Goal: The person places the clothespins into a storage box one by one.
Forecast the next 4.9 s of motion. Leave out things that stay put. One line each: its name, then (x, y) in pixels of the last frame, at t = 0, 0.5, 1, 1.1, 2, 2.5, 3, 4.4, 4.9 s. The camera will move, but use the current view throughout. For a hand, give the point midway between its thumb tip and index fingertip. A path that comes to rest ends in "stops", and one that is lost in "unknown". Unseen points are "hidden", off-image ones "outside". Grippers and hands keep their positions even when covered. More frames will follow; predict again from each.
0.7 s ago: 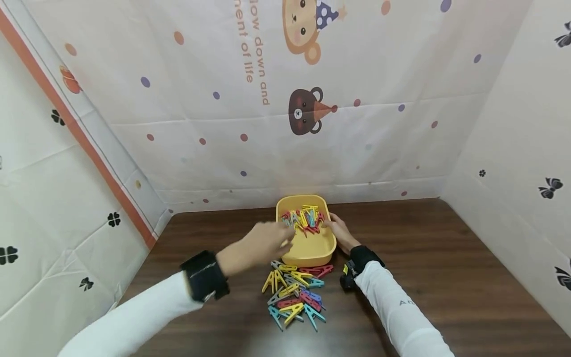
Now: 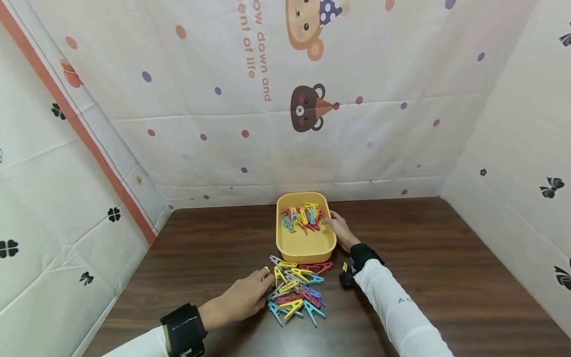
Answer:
teal clothespin: (276, 312) (276, 312) (276, 312) (276, 312) (276, 312) (276, 312) (279, 318) (285, 222) hidden
left hand: (271, 297) (258, 298) (270, 227) (276, 210) (306, 209) (310, 218) (287, 312) (293, 230) (301, 198)

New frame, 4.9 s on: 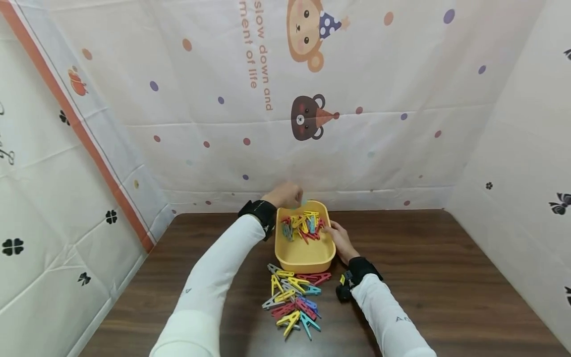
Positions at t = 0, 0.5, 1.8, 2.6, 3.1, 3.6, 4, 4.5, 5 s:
yellow clothespin: (290, 320) (290, 320) hidden (281, 310) (291, 249) (298, 202) hidden hidden hidden
left hand: (301, 206) (304, 218) (293, 344) (278, 327) (283, 293) (303, 206) (304, 220) (302, 217) (274, 290)

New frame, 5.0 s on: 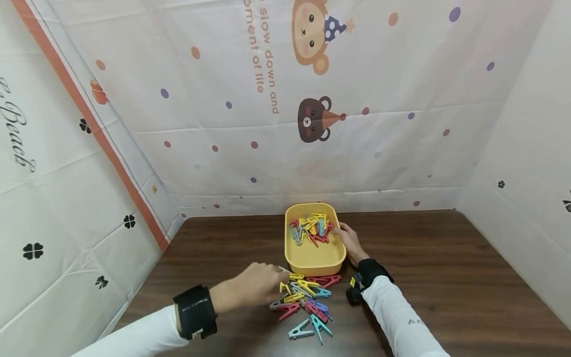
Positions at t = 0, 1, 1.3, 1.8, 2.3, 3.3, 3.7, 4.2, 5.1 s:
grey clothespin: (277, 304) (266, 297) (272, 223) (308, 195) hidden hidden hidden hidden hidden
yellow clothespin: (294, 297) (294, 297) (294, 297) (294, 297) (294, 297) (295, 304) (296, 307) (289, 309) (302, 206)
left hand: (284, 291) (269, 301) (275, 232) (310, 198) (310, 228) (301, 308) (301, 313) (291, 315) (311, 200)

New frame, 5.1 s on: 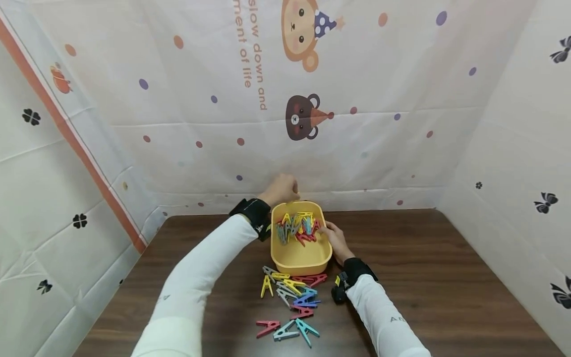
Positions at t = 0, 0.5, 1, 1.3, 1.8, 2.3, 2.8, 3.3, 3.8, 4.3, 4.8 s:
red clothespin: (268, 327) (268, 327) (268, 327) (267, 312) (266, 292) (266, 276) (292, 210) (285, 247) stops
light blue clothespin: (285, 332) (285, 332) (285, 332) (285, 332) (285, 332) (285, 332) (285, 332) (285, 332) (285, 332) (277, 323) hidden
left hand: (298, 199) (300, 225) (300, 240) (294, 316) (281, 337) (271, 283) (296, 216) (296, 244) (294, 246) (285, 327) unknown

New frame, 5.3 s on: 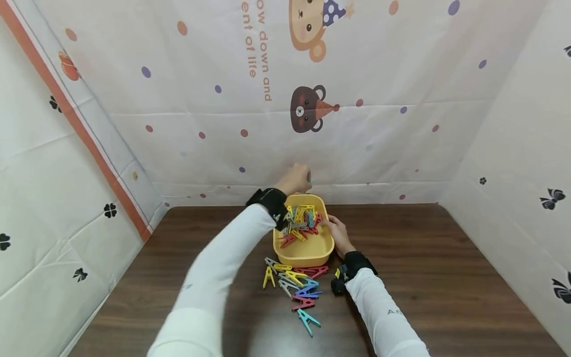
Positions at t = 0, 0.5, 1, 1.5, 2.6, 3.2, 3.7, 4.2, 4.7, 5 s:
grey clothespin: (286, 287) (286, 287) (286, 287) hidden hidden (293, 199) hidden hidden hidden hidden
left hand: (310, 190) (304, 206) (316, 229) (297, 303) (286, 303) (302, 198) (304, 204) (299, 208) (262, 216) (268, 247)

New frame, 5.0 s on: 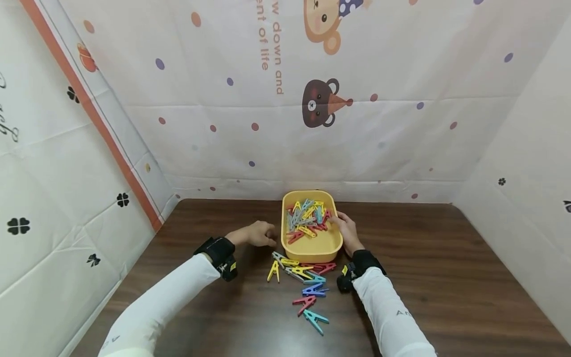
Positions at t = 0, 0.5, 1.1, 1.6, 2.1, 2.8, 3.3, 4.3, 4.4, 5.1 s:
grey clothespin: (277, 257) (277, 256) (276, 258) (274, 212) hidden hidden hidden hidden hidden hidden
yellow clothespin: (274, 271) (274, 271) (274, 271) (274, 271) (274, 271) (274, 271) (270, 269) (263, 267) (267, 246) hidden
left hand: (276, 242) (276, 259) (273, 264) (271, 218) (307, 202) (318, 210) (287, 294) (262, 272) (268, 252) (326, 191)

